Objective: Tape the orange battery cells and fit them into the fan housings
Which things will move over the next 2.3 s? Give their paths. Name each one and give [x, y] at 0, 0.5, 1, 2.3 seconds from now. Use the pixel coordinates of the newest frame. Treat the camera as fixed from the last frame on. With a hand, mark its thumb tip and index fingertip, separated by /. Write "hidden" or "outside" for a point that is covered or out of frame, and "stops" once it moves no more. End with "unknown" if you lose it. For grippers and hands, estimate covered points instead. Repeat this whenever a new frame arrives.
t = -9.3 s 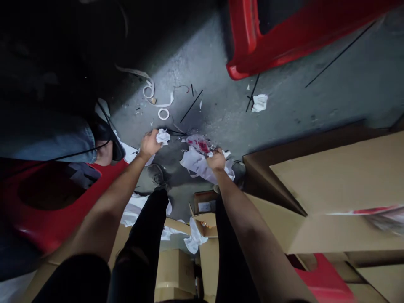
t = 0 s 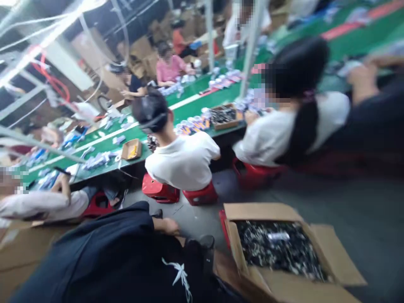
pair of lavender fan housings: hidden [118, 142] [118, 142] [117, 153]

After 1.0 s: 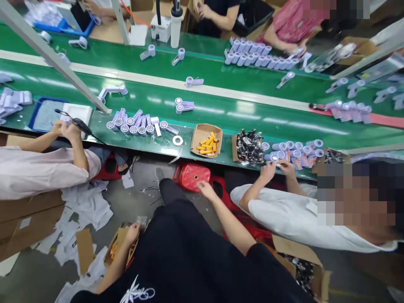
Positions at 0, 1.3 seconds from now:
pair of lavender fan housings: [184, 105] [171, 120]
left hand: [147, 213]/[145, 218] [140, 108]/[134, 104]
right hand: [192, 171]/[193, 170] [170, 131]/[177, 126]

